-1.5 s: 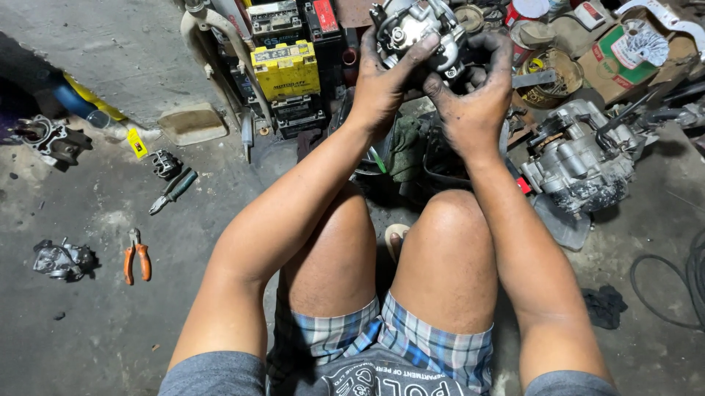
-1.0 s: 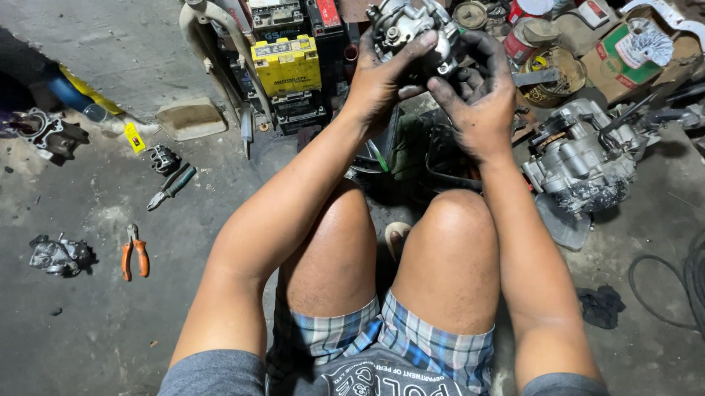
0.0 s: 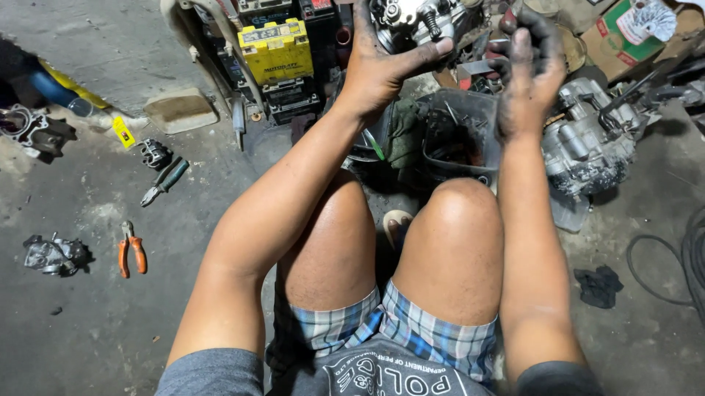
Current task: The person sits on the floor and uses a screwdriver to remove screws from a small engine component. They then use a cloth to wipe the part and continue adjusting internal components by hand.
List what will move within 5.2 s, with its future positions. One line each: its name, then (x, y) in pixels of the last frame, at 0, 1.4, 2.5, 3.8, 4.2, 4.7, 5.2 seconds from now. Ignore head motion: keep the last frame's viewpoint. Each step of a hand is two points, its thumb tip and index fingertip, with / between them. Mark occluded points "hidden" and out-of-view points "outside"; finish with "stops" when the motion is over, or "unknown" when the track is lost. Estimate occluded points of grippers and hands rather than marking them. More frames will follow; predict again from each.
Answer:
silver carburetor: (416, 18) (485, 24) (420, 8) (419, 4) (415, 1) (420, 3) (427, 3)
small metal screw: hidden hidden (489, 46) (469, 8) (466, 5) (471, 7) (477, 9)
left hand: (442, 46)/outside (496, 58)/outside (438, 36)/outside (451, 48)/outside (451, 42)/outside (451, 45)/outside (459, 48)/outside
right hand: (519, 35)/(521, 17) (470, 118)/(466, 120) (484, 54)/(498, 37) (474, 16)/(479, 14) (471, 16)/(480, 6) (478, 16)/(480, 15) (499, 17)/(496, 8)

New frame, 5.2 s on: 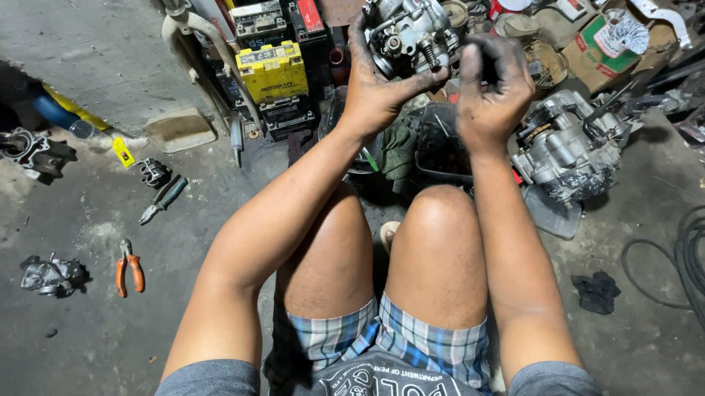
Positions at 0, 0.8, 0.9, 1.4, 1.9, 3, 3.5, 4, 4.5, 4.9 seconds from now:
silver carburetor: (409, 37) (410, 38) (407, 35) (394, 27) (396, 30) (392, 32) (390, 31) stops
orange and black screwdriver: (452, 140) (452, 140) (452, 140) (452, 140) (461, 132) (497, 89) (485, 90) (478, 91) (482, 89) (465, 131)
small metal screw: (454, 42) (452, 44) hidden hidden hidden (433, 36) (430, 35) (430, 37) (427, 35) hidden
left hand: (439, 76)/(376, 9) (440, 78)/(379, 11) (438, 73)/(376, 10) (412, 44)/(375, 18) (414, 44)/(380, 20) (421, 62)/(362, 8) (420, 64)/(353, 5) (419, 65)/(349, 2) (417, 66)/(354, 9) (408, 56)/(349, 15)
right hand: (471, 51)/(469, 42) (461, 51)/(463, 52) (480, 50)/(473, 48) (471, 158)/(469, 155) (461, 148)/(468, 115) (468, 103)/(485, 75) (469, 104)/(479, 98) (474, 99)/(477, 101) (482, 95)/(481, 85) (456, 142)/(464, 121)

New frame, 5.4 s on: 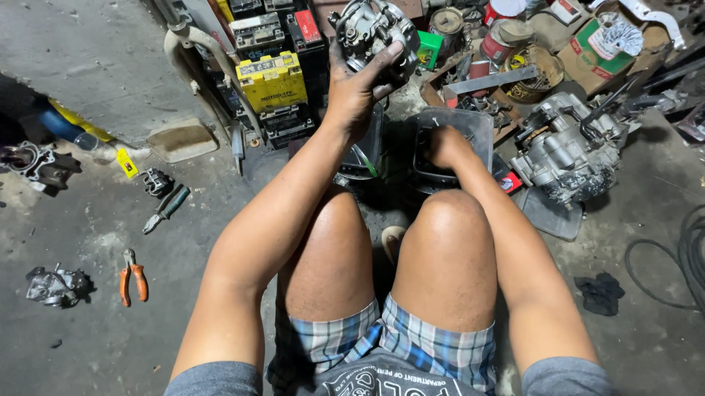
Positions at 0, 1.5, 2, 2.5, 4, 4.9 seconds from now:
silver carburetor: (376, 38) (369, 38) (368, 39) (384, 42) stops
small metal screw: hidden hidden (450, 102) (455, 85) (415, 67) hidden
left hand: (393, 50)/(351, 25) (387, 53)/(349, 28) (382, 52)/(334, 42) (388, 51)/(360, 38) (385, 41)/(390, 26) (378, 36)/(389, 32)
right hand: (424, 153)/(434, 156) (433, 134)/(430, 133) (448, 101)/(450, 94) (455, 92)/(464, 83) (420, 76)/(423, 66) (459, 160)/(468, 157)

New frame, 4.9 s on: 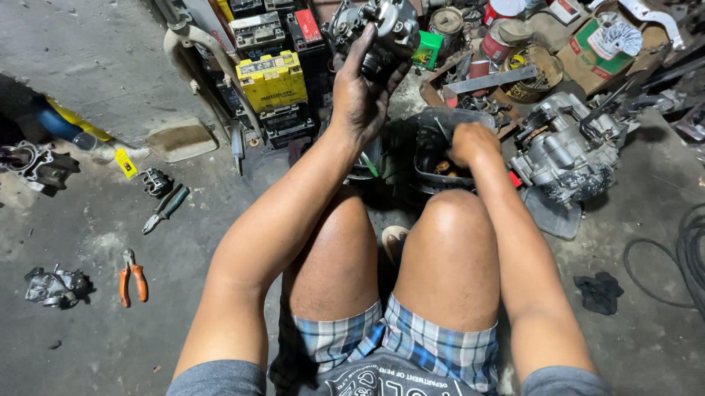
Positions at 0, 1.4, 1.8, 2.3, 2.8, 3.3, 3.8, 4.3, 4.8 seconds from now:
silver carburetor: (377, 33) (375, 34) (376, 34) (370, 32) (367, 30) (361, 32) (360, 28) (359, 28) (359, 22)
orange and black screwdriver: (452, 147) (448, 95) (448, 95) (449, 90) (450, 88) (449, 91) (450, 88) (444, 95) (442, 97)
left hand: (370, 32)/(382, 28) (376, 38)/(339, 36) (378, 38)/(345, 28) (375, 39)/(334, 32) (374, 38)/(325, 32) (370, 38)/(326, 28) (368, 35)/(321, 32) (366, 36)/(323, 28) (364, 37)/(320, 19)
right hand: (453, 157)/(463, 154) (447, 107)/(461, 82) (446, 107)/(457, 84) (457, 91)/(481, 71) (486, 81)/(486, 79) (466, 98)/(483, 80) (459, 100)/(480, 87) (456, 99)/(460, 102) (453, 103)/(462, 106)

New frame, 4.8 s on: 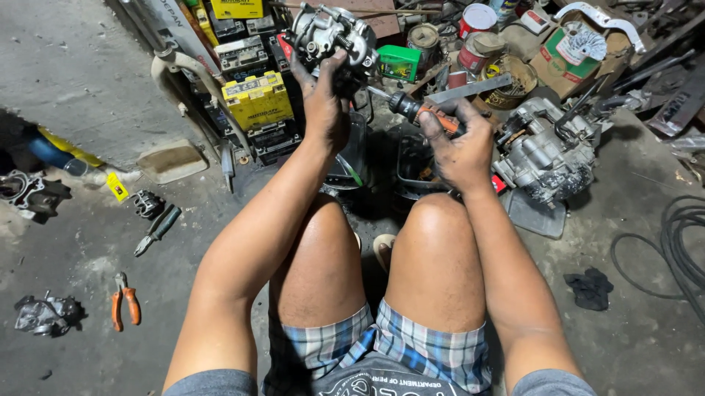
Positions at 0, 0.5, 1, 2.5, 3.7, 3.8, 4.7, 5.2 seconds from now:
silver carburetor: (334, 44) (333, 47) (344, 47) (340, 45) (368, 59) (369, 59) (369, 66) (369, 69)
orange and black screwdriver: (412, 109) (438, 97) (423, 96) (424, 95) (434, 156) (435, 157) (421, 150) (421, 150)
left hand: (339, 57)/(298, 43) (333, 60)/(308, 40) (346, 66)/(308, 43) (356, 67)/(288, 26) (379, 99)/(326, 26) (381, 102)/(331, 21) (378, 109)/(335, 25) (378, 112)/(331, 26)
right hand: (426, 114)/(435, 117) (460, 115)/(474, 104) (455, 114)/(467, 101) (458, 102)/(461, 102) (449, 177)/(446, 141) (454, 175)/(444, 140) (419, 174)/(428, 165) (418, 163)/(418, 146)

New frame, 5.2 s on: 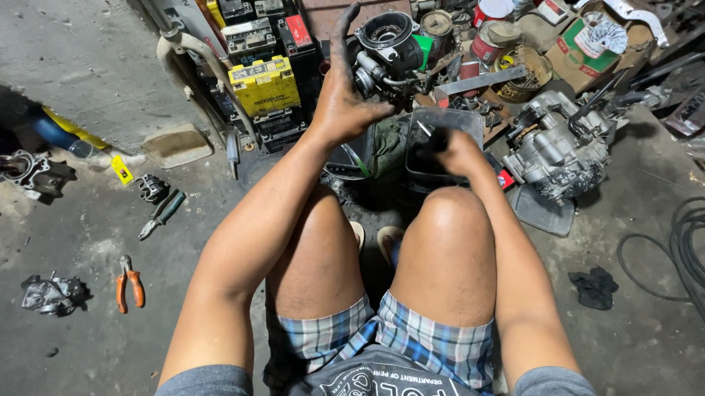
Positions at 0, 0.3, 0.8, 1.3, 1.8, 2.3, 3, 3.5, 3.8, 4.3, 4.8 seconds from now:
silver carburetor: (387, 55) (389, 59) (393, 64) (392, 66) (376, 69) (374, 81) (363, 91) (358, 123) (359, 126) stops
round black carburetor cap: (439, 141) (447, 121) (456, 115) (437, 147) hidden hidden (435, 144) (458, 129) hidden hidden hidden
left hand: (394, 100)/(350, 8) (392, 105)/(357, 10) (404, 109)/(369, 21) (396, 111)/(370, 27) (377, 106)/(351, 35) (372, 110)/(346, 66) (354, 109)/(344, 66) (372, 144)/(348, 113) (382, 152)/(353, 113) (379, 159)/(351, 112) (378, 159)/(351, 112)
right hand: (429, 154)/(430, 138) (455, 112)/(462, 117) (475, 111)/(472, 103) (426, 146)/(428, 159) (433, 168)/(433, 145) (439, 161)/(437, 147) (441, 140)/(458, 121) (466, 129)/(474, 123) (419, 156)/(424, 147) (426, 143)/(434, 136) (423, 157)/(426, 139)

